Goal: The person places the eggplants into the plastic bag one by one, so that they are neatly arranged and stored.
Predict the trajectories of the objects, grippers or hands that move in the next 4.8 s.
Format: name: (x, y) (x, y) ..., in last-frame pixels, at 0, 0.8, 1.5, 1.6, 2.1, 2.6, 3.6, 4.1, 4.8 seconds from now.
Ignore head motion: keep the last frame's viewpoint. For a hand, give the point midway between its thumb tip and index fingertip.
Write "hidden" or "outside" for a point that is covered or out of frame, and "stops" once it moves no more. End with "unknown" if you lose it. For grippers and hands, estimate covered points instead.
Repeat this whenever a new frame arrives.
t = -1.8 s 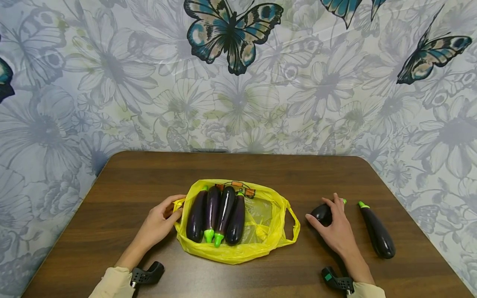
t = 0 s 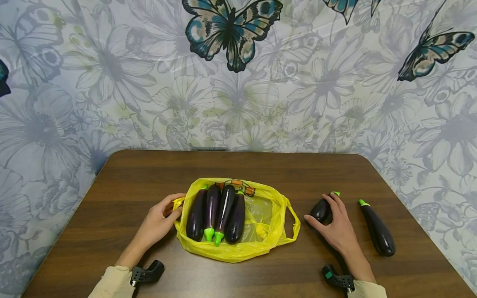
dark purple eggplant: (323, 209) (322, 209) (288, 180) stops
right hand: (316, 207) (315, 207) (325, 206) (324, 206) (316, 200) (311, 191) (302, 179) (300, 182) (304, 185)

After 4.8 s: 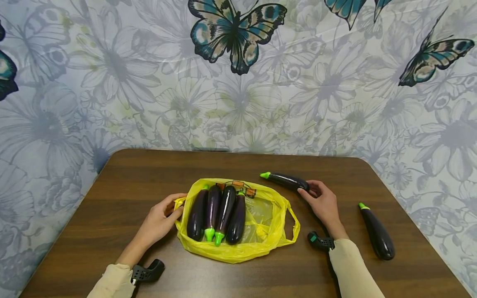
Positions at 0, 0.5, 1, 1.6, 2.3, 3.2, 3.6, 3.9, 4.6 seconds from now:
dark purple eggplant: (287, 181) (290, 184) (292, 183) (296, 183) (305, 182) (289, 195) (289, 197) (287, 203) (280, 210)
right hand: (304, 187) (306, 190) (308, 191) (311, 191) (321, 187) (306, 194) (305, 195) (303, 197) (295, 198)

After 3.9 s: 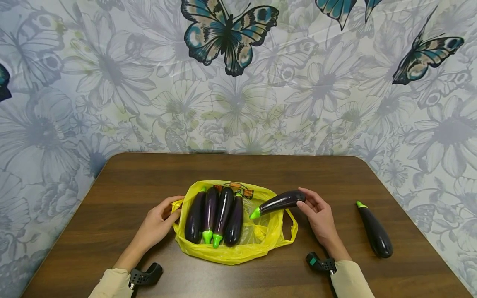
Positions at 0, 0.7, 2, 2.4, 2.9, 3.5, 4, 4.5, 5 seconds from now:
dark purple eggplant: (280, 202) (273, 210) (257, 213) (254, 213) (253, 213) (252, 214) stops
right hand: (300, 197) (292, 198) (268, 197) (265, 198) (263, 201) (259, 204) (258, 207) (255, 211) (255, 211)

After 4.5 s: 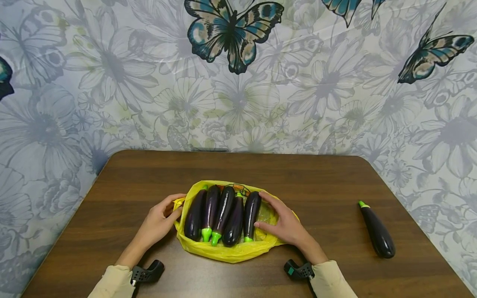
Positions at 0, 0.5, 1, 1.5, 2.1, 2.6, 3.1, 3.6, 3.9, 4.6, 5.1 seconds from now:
right hand: (257, 210) (257, 210) (260, 208) (269, 206) (276, 205) (283, 207) (292, 209) (302, 208) (308, 208) (320, 205) (326, 205)

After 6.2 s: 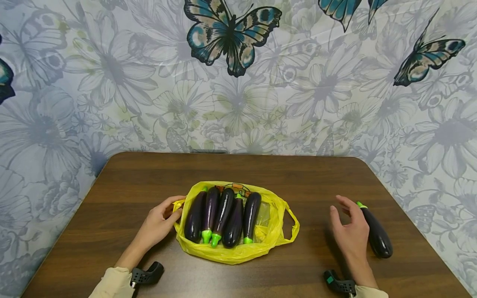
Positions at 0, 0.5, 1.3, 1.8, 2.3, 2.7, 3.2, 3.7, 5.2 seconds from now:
dark purple eggplant: (376, 231) (376, 231) (376, 231) (376, 231) (376, 231) (373, 220) (373, 221) (370, 223) (357, 219)
right hand: (337, 204) (344, 204) (353, 206) (361, 207) (371, 211) (375, 216) (378, 219) (375, 219) (370, 214)

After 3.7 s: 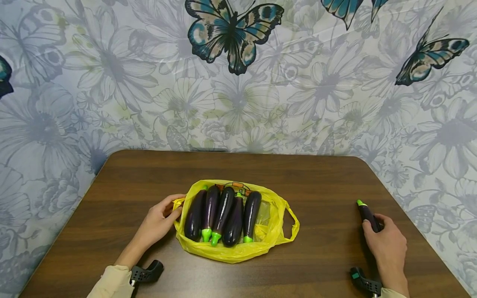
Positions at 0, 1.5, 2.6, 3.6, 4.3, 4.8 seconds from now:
dark purple eggplant: (373, 224) (361, 220) (347, 215) (322, 214) (318, 215) (306, 213)
right hand: (376, 219) (371, 214) (355, 210) (330, 205) (322, 204) (311, 204)

